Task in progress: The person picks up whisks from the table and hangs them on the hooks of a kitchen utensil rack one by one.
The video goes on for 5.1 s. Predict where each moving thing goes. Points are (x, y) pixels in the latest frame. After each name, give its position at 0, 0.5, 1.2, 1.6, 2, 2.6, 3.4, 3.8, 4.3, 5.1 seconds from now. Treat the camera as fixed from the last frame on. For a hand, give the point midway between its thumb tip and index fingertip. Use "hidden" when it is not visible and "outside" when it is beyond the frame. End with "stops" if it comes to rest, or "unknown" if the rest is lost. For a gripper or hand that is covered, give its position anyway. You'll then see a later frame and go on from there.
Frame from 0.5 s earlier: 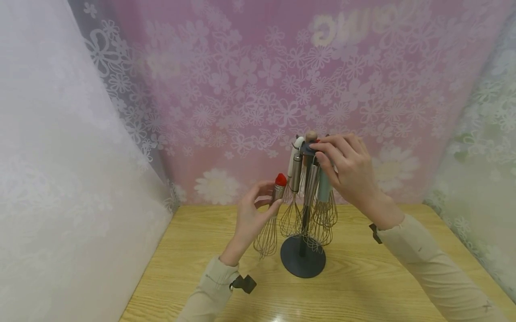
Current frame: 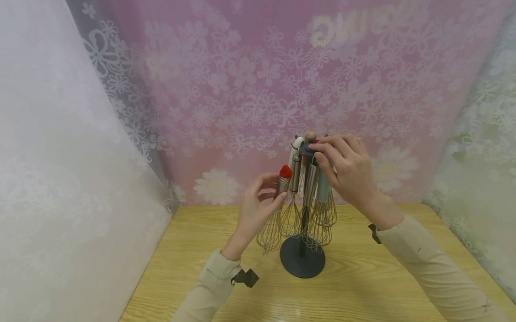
steel whisk with red-tipped handle: (277, 206) (281, 198) (280, 192) (279, 191) (278, 192) (278, 194) (278, 194) (280, 197) (287, 196) (295, 194)
left hand: (289, 185) (294, 175) (297, 169) (295, 168) (296, 168) (298, 169) (298, 170) (300, 173) (304, 173) (308, 173)

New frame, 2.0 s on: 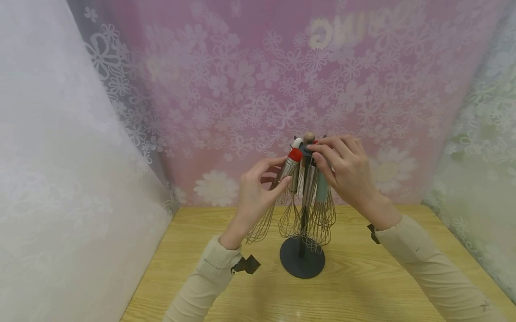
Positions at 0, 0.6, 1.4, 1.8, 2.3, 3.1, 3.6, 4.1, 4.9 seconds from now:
steel whisk with red-tipped handle: (277, 192) (277, 194) (277, 195) (279, 197) (286, 197) (294, 195) stops
left hand: (295, 169) (296, 169) (296, 171) (299, 173) stops
right hand: (316, 151) (317, 151) (316, 152) (317, 152) (316, 152) (316, 152) (317, 151) (319, 149) (326, 147)

